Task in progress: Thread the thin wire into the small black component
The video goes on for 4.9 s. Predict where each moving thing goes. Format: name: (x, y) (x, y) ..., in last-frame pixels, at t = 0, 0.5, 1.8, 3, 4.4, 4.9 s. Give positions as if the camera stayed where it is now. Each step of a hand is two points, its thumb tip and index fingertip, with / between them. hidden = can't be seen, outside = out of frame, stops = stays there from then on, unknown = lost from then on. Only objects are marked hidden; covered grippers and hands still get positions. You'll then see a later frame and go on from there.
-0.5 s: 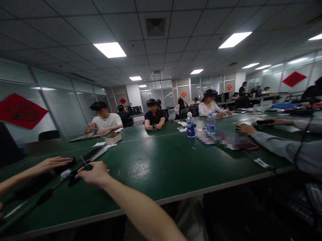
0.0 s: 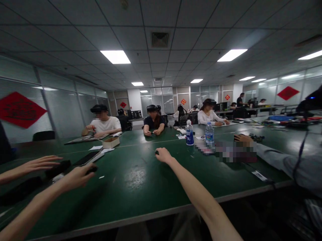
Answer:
small screwdriver with dark green handle: (157, 152) (161, 155) (156, 161) (153, 160) stops
small black component: (92, 170) (149, 155) (145, 157) stops
left hand: (97, 170)/(98, 168) (151, 154)/(150, 153) (147, 158)/(147, 154) stops
right hand: (156, 155)/(156, 154) (161, 158)/(162, 157) (154, 164)/(157, 162) (151, 162)/(153, 161) (154, 161)/(153, 158) (152, 161)/(152, 161)

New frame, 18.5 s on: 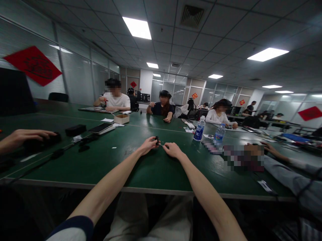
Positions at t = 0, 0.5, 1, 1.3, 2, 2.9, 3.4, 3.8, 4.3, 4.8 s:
small screwdriver with dark green handle: (165, 146) (165, 146) (164, 146) (164, 146) (165, 146) (164, 146) (167, 140) (164, 145) stops
right hand: (163, 146)/(164, 148) (163, 146)/(165, 148) (163, 146)/(164, 148) (163, 146)/(164, 148) (163, 145)/(164, 148) (163, 145)/(165, 147) (168, 140)/(168, 143) (163, 145)/(165, 148) stops

